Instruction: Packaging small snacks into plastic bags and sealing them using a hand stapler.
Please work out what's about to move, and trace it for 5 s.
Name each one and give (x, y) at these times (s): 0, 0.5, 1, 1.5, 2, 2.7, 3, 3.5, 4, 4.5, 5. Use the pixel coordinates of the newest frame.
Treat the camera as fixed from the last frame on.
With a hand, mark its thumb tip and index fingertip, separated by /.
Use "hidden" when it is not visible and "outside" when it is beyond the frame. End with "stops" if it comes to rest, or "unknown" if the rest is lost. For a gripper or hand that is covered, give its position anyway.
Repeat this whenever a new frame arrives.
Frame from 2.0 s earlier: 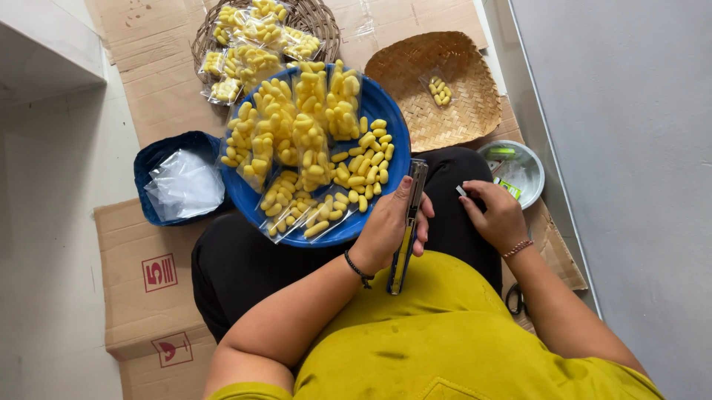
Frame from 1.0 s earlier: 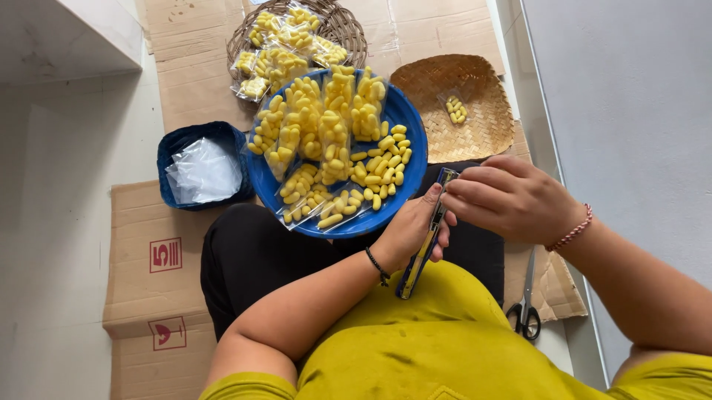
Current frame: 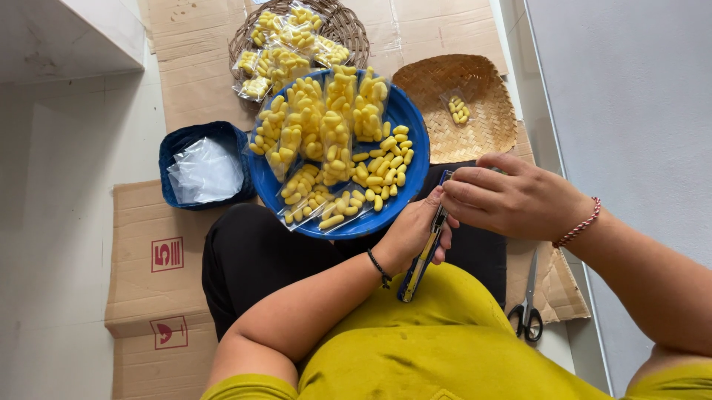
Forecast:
blue hand stapler: (425, 238) (430, 235) (430, 222) (452, 217) (404, 166) (399, 194) (411, 179) (419, 183) (424, 182) (420, 176) (419, 182)
clear bag of yellow snacks: (336, 150) (336, 150) (336, 150) (336, 150) (338, 165) (362, 192) (371, 194) (377, 197) (376, 202) (378, 203) (373, 206)
left hand: (432, 187)/(455, 226) (435, 183)/(453, 222) (419, 170)/(447, 200) (441, 194)/(447, 240) (333, 185)/(317, 166) (350, 200)/(346, 189) (360, 206)/(351, 201) (387, 205)/(367, 169) (374, 193)/(369, 187) stops
right hand: (458, 198)/(446, 198) (471, 210)/(450, 209) (422, 273)/(414, 280) (465, 212)/(432, 222) (383, 174)/(381, 152) (367, 188)/(372, 180) (375, 190)/(386, 177) (385, 184)/(397, 179) stops

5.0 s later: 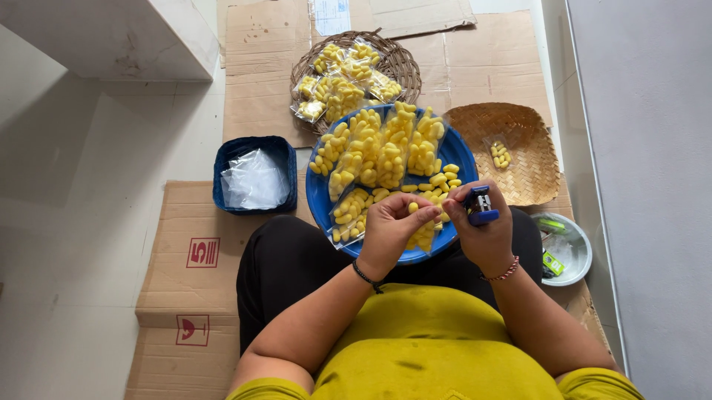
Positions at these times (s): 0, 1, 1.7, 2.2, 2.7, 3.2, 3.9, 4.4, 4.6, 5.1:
blue hand stapler: (479, 206) (468, 220) (462, 222) (459, 226) (455, 228) (462, 214) (459, 214) (455, 214) (454, 216) (456, 223)
left hand: (437, 207)/(432, 201) (445, 220)/(441, 213) (445, 234)/(447, 197) (459, 252)/(455, 211) (455, 247)/(451, 212) (441, 229)/(441, 205) (433, 216)/(431, 202) (431, 219)/(433, 205) (431, 219)/(435, 203) (450, 240)/(447, 206)
right hand: (447, 200)/(460, 200) (461, 235)/(486, 205) (455, 234)/(480, 205) (458, 230)/(483, 209) (453, 231)/(478, 213) (449, 223)/(485, 205) (446, 225)/(470, 206) (445, 231)/(456, 202) (445, 230)/(457, 204) (448, 236)/(466, 211)

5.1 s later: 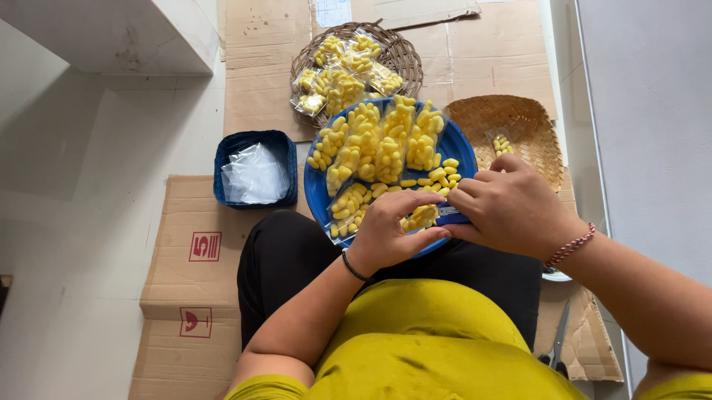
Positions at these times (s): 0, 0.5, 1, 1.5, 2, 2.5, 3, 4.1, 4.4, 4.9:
blue hand stapler: (452, 213) (448, 219) (446, 199) (408, 222) (418, 217) stops
clear bag of yellow snacks: (419, 217) (418, 222) (373, 188) (373, 174) (403, 179) (405, 186) (408, 187) (413, 198) (422, 195) (397, 201)
left hand: (446, 231)/(443, 196) (446, 236)/(440, 209) (388, 197)/(382, 163) (379, 183)/(357, 150) (412, 195)/(398, 156) (409, 193)/(402, 175) (424, 209)/(404, 178) (428, 212)/(418, 183) (430, 214)/(408, 180) (427, 208)/(413, 186)
right hand: (444, 227)/(463, 201) (440, 228)/(458, 206) (433, 222)/(435, 178) (403, 249)/(399, 202) (409, 203)/(413, 180) (404, 204)/(415, 185) (403, 203)/(418, 189) (408, 209)/(422, 190) (416, 205)/(432, 193) (414, 213)/(423, 191)

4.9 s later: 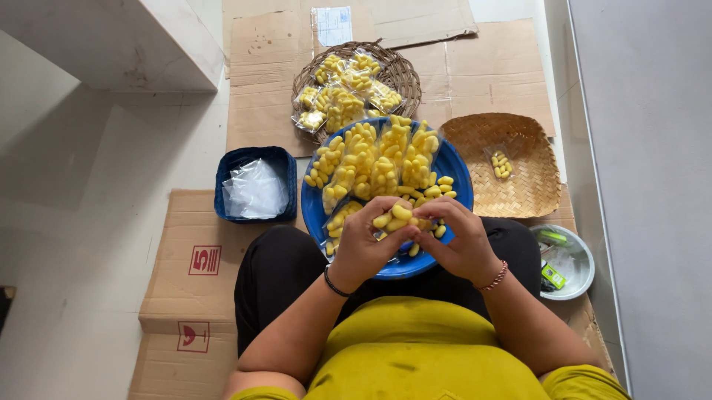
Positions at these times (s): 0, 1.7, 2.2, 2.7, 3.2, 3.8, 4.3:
clear bag of yellow snacks: (395, 219) (468, 168) stops
left hand: (422, 228)/(408, 206) (342, 360)/(343, 354) (345, 342)/(346, 331) (347, 329)/(349, 325) (301, 318)/(299, 318) (274, 270)/(272, 257) (344, 234)/(339, 213)
right hand: (410, 232)/(418, 210) (501, 373)/(497, 373) (471, 312)/(470, 315) (494, 371)/(484, 361) (534, 317)/(525, 304) (454, 224)/(450, 206) (398, 184)/(389, 184)

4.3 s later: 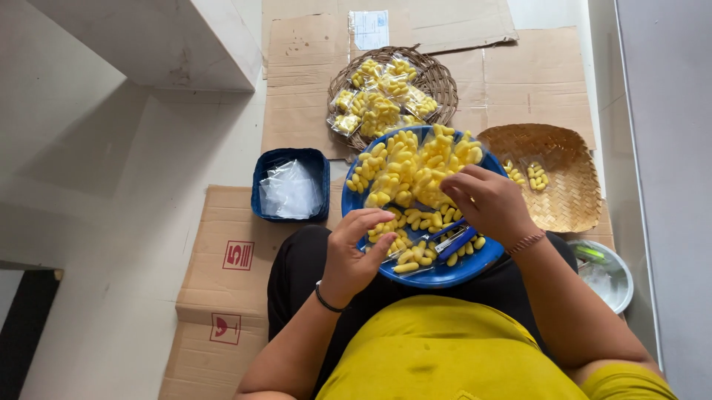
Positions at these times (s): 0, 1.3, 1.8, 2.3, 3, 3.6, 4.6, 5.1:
blue hand stapler: (454, 240) (454, 240) (454, 240) (454, 240) (454, 240) hidden (454, 242) (489, 218)
clear bag of yellow snacks: (432, 187) (430, 240) (432, 241) (431, 246) (429, 247) (433, 245) (421, 242) (415, 237)
left hand: (398, 235)/(395, 214) (435, 237)/(433, 229) (436, 238)/(433, 230) (434, 237)/(436, 235) (429, 233)/(434, 234) (426, 227)/(436, 229) (440, 237)/(432, 226) (435, 235)/(425, 223)
right hand: (449, 188)/(441, 187) (443, 237)/(446, 243) (445, 227)/(447, 245) (444, 231)/(449, 250) (453, 221)/(452, 226) (447, 236)/(450, 237) (451, 253)/(451, 222) (492, 243)/(484, 204)

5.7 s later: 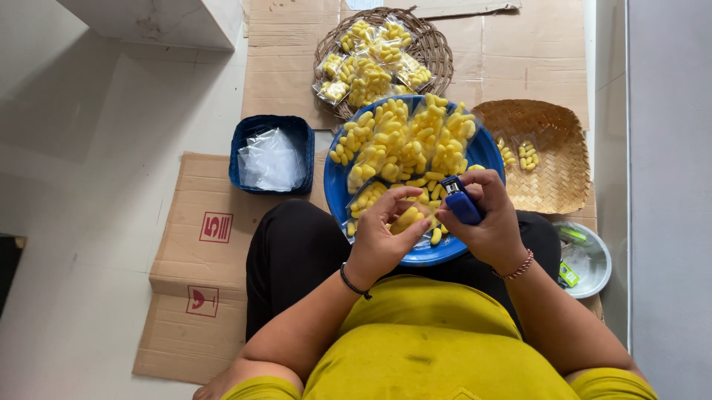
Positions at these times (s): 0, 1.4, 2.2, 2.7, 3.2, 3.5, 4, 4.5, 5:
blue hand stapler: (459, 201) (481, 243) (502, 252) (491, 254) (484, 251) (492, 248) (496, 254) (499, 260) (500, 243)
clear bag of yellow snacks: (411, 219) (424, 222) (427, 234) (421, 234) (421, 226) (421, 218) (428, 223) (427, 235) (423, 230)
left hand: (435, 223)/(424, 194) (442, 224)/(436, 211) (452, 253)/(454, 224) (446, 251)/(448, 225) (440, 231)/(439, 218) (441, 220)/(439, 212) (445, 224)/(446, 212) (460, 253)/(459, 217) (443, 252)/(443, 213)
right hand: (437, 215)/(460, 182) (463, 237)/(482, 215) (454, 246)/(473, 229) (453, 239)/(466, 228) (459, 239)/(475, 220) (464, 246)/(474, 202) (461, 242)/(475, 215) (459, 244)/(475, 221) (456, 247)/(461, 209)

